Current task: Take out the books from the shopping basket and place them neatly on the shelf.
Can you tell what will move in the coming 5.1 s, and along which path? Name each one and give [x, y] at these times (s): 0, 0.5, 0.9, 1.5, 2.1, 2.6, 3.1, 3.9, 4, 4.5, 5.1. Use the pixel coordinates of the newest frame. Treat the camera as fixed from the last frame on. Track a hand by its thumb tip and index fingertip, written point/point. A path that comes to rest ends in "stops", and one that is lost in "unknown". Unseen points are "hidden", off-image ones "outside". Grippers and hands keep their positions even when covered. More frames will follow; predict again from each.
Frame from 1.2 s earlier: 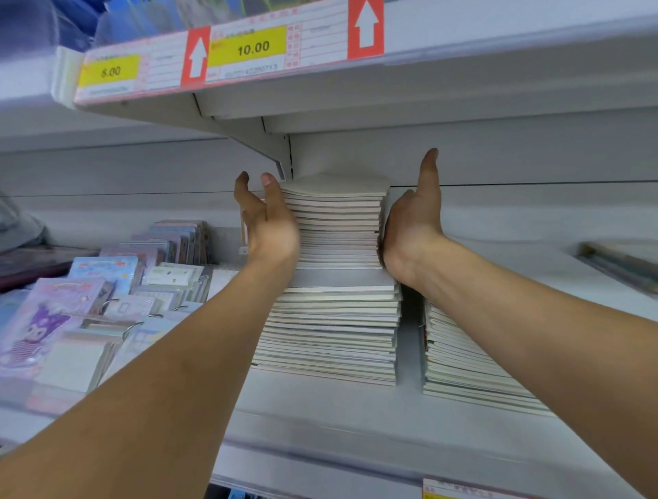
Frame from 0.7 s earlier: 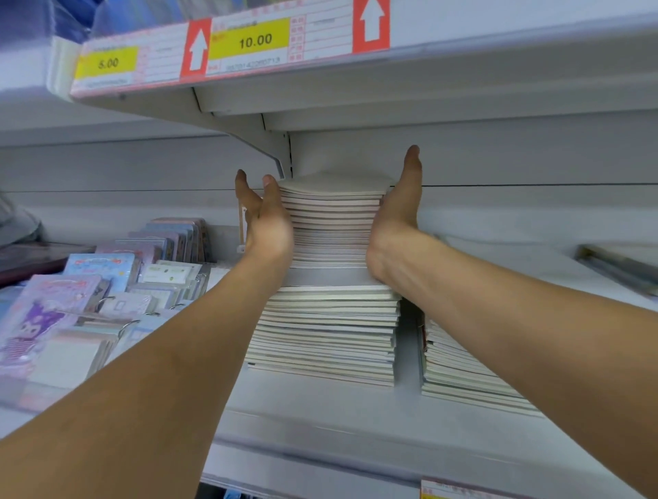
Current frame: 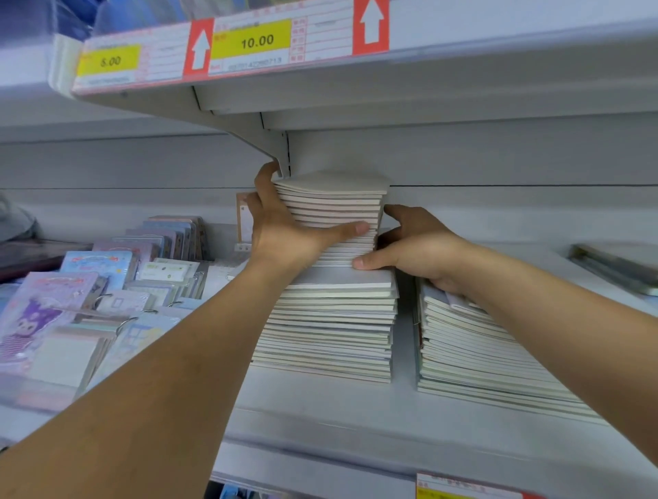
left hand: [362, 223]/[279, 158] [363, 238]/[284, 157] [324, 164]/[267, 156] [330, 256]/[263, 161] unknown
right hand: [347, 274]/[364, 218] [346, 244]/[356, 230] [407, 143]/[339, 204] [412, 138]/[376, 217] [387, 180]/[374, 219] [355, 253]/[370, 246] [349, 265]/[374, 246] [331, 253]/[361, 227] [324, 244]/[358, 222] [332, 212]/[370, 172] [335, 257]/[343, 189]

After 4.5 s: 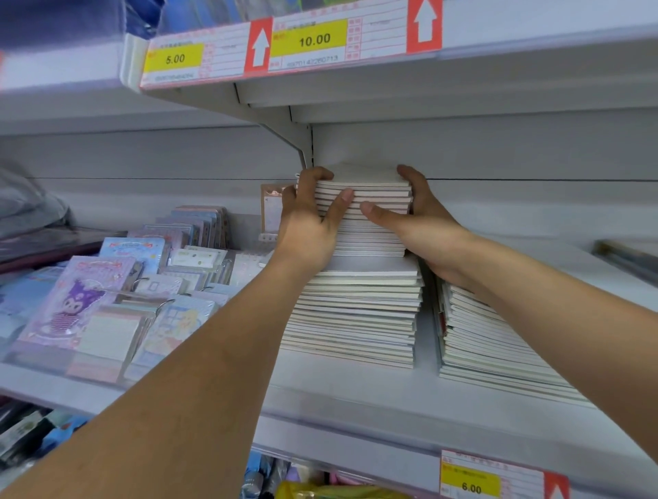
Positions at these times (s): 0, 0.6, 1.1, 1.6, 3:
stack of large notebooks with green-striped cover: [509, 340] [509, 340] [509, 340] [509, 340] [581, 321]
left hand: [347, 190]/[332, 176] [346, 186]/[329, 178] [431, 263]/[398, 216] [526, 296]/[466, 262] [468, 272]/[458, 257]
right hand: [361, 203]/[397, 165] [361, 247]/[370, 181] [481, 329]/[484, 263] [547, 235]/[554, 215] [587, 275]/[572, 282]

